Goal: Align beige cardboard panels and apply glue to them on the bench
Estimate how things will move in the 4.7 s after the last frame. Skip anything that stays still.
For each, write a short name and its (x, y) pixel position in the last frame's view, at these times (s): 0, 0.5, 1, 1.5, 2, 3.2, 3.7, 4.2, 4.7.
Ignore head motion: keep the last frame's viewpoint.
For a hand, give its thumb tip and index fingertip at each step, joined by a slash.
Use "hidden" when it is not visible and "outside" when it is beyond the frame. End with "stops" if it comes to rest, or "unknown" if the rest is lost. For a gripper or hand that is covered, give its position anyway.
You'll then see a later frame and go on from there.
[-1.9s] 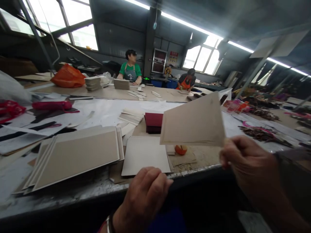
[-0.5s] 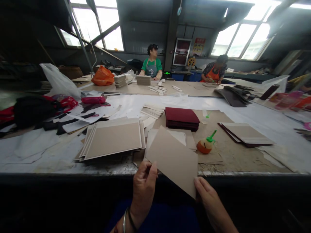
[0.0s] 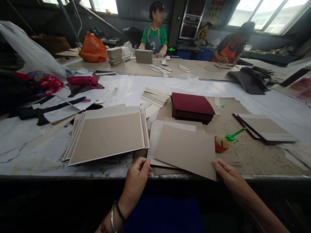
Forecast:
beige cardboard panel: (185, 151) (175, 146) stops
left hand: (152, 158)/(151, 166) (152, 153)/(151, 158) stops
right hand: (212, 163)/(214, 173) (199, 153)/(205, 164) (197, 154)/(201, 162) stops

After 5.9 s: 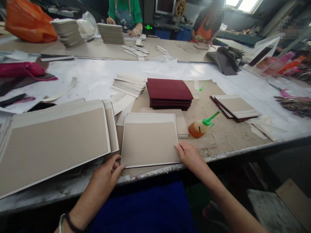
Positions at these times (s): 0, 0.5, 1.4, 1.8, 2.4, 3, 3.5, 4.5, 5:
left hand: (124, 164)/(122, 158) (123, 164)/(123, 159) (120, 166)/(126, 156) (121, 168)/(129, 158) (131, 171)/(135, 157) (132, 170)/(137, 158) stops

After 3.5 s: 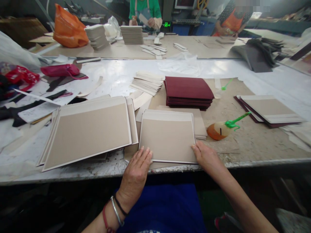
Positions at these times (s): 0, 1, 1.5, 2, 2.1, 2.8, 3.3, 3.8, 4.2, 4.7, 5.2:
beige cardboard panel: (167, 140) (166, 140) (166, 140) (167, 141) (167, 141) (167, 140) (170, 143) (181, 157) (179, 162) (172, 164) (165, 160)
white-lined cover sheet: (167, 116) (167, 116) (167, 116) (167, 116) (167, 116) (168, 116) (170, 116) (182, 119) (180, 120) (169, 123) (163, 120)
left hand: (149, 163)/(153, 153) (148, 163)/(153, 154) (148, 163)/(153, 154) (148, 163)/(153, 154) (148, 163)/(153, 154) (142, 146)/(140, 149) (152, 152)/(147, 151) (152, 163)/(154, 157) (147, 172)/(150, 162) (144, 175)/(144, 160) (139, 170)/(139, 154)
right hand: (194, 147)/(194, 152) (194, 146)/(194, 151) (194, 147)/(194, 151) (190, 131)/(191, 130) (180, 129)/(183, 118) (168, 141)/(169, 129) (217, 140)/(211, 134) (216, 161)/(206, 152) (213, 164)/(206, 155) (215, 157)/(199, 154) (200, 163)/(192, 151)

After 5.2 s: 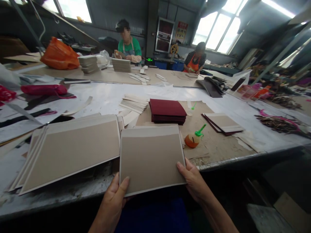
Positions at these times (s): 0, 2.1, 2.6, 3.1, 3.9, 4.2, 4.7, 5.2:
beige cardboard panel: (152, 163) hidden (78, 150) stops
white-lined cover sheet: (150, 131) hidden (88, 123) stops
beige cardboard panel: hidden hidden hidden hidden (175, 152) (168, 155) (158, 151) (159, 149)

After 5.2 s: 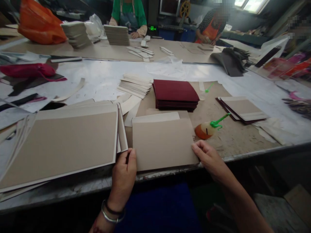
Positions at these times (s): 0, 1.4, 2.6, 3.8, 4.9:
left hand: (134, 151)/(134, 150) (136, 148)/(136, 154) stops
right hand: (193, 145)/(197, 153) (186, 140)/(188, 143) stops

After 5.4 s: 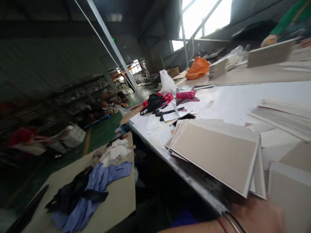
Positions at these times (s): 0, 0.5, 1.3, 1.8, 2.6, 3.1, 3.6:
beige cardboard panel: (292, 207) outside outside outside outside outside hidden
white-lined cover sheet: (291, 172) (291, 172) (291, 172) (291, 172) (291, 172) outside outside
left hand: (276, 227)/(269, 228) (285, 222)/(309, 221) outside outside outside outside outside

